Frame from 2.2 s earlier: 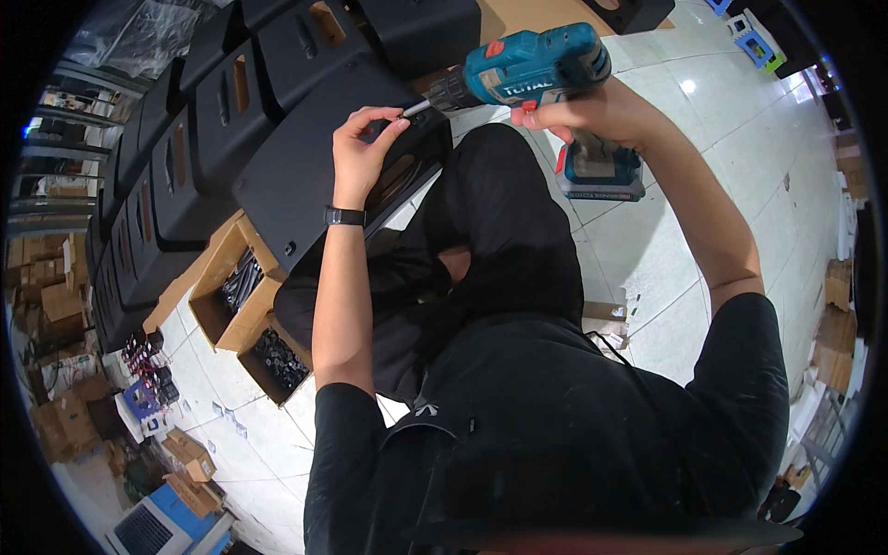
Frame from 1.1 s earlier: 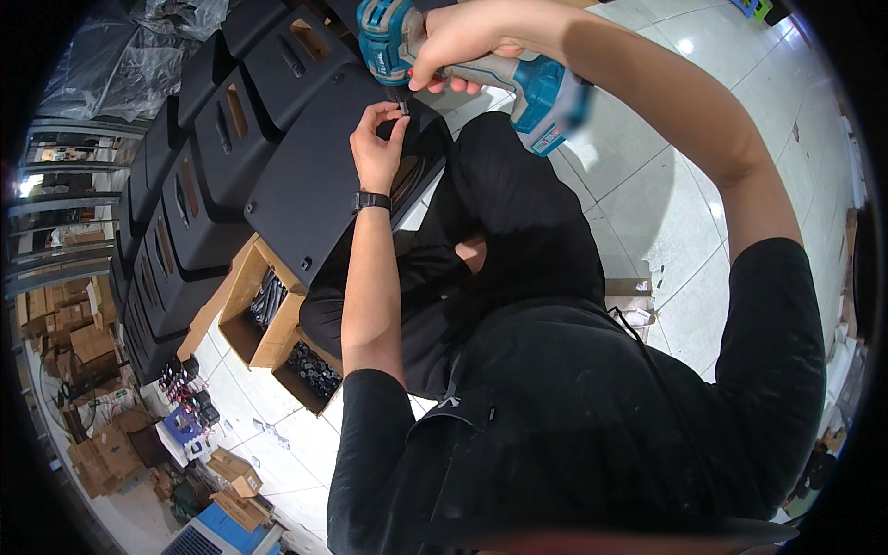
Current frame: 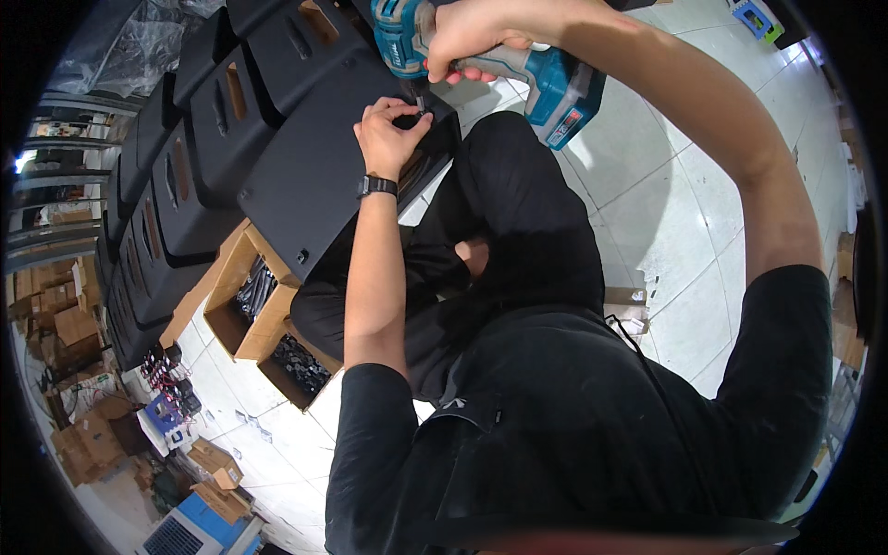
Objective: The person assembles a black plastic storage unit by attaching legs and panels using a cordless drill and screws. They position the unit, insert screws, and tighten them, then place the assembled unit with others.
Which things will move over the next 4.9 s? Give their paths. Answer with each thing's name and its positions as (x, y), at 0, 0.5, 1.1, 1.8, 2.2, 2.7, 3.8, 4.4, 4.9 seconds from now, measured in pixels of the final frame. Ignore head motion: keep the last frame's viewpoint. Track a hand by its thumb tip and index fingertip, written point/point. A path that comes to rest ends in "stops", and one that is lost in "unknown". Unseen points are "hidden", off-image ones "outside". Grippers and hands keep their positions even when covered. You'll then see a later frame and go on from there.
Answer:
teal cordless drill: (475, 58) (457, 65) (480, 58) (475, 204) (458, 231) (460, 235) (575, 209) (588, 216) (586, 220)
left hand: (429, 119)/(414, 113) (430, 121)/(412, 114) (435, 117)/(419, 108) (363, 436)/(366, 438) (365, 424)/(369, 428) (328, 439)/(332, 442) (233, 179)/(220, 178) (241, 183)/(230, 190) (245, 176)/(230, 192)
right hand: (435, 80)/(447, 80) (420, 81)/(433, 79) (437, 75)/(452, 73) (511, 170)/(480, 145) (492, 214)/(471, 188) (489, 225)/(462, 192) (562, 222)/(547, 194) (571, 228)/(560, 189) (574, 233)/(562, 209)

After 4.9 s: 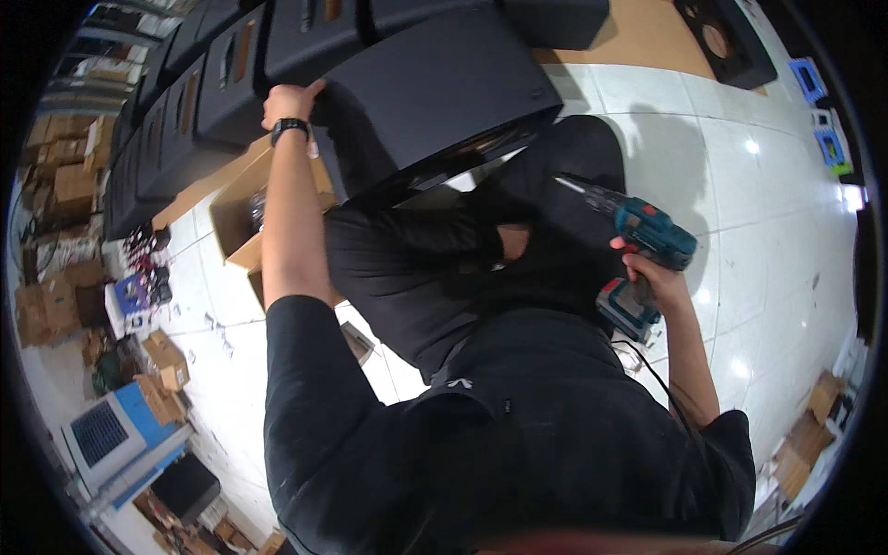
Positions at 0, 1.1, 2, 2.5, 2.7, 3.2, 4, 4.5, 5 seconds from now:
teal cordless drill: (647, 253) (642, 245) (475, 24) stops
left hand: (321, 84)/(297, 95) (326, 90)/(304, 91) (338, 105)/(309, 96) (347, 100)/(317, 82) (340, 99)/(312, 87) (346, 98)/(316, 86) (343, 97)/(315, 89) stops
right hand: (626, 259)/(624, 233) (625, 260)/(621, 227) (475, 30)/outside (454, 177)/(452, 122) (353, 99)/(336, 69) (344, 91)/(321, 82) (338, 84)/(315, 79) (324, 86)/(339, 77) (338, 77)/(317, 74)

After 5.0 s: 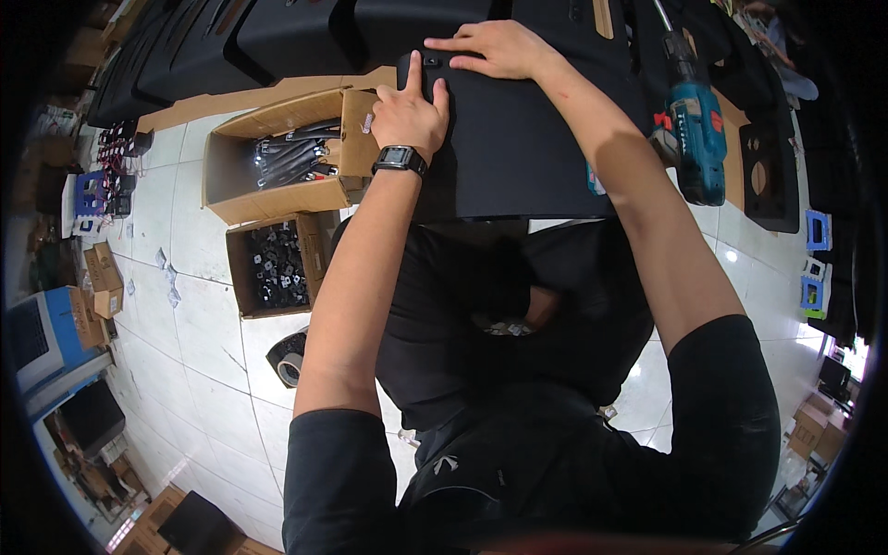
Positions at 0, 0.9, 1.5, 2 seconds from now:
left hand: (444, 83)/(413, 56) (446, 92)/(416, 61) (377, 63)/(442, 46) (380, 66)/(444, 46)
right hand: (452, 60)/(428, 43) (430, 74)/(436, 34) (390, 107)/(419, 64) (388, 110)/(418, 58)

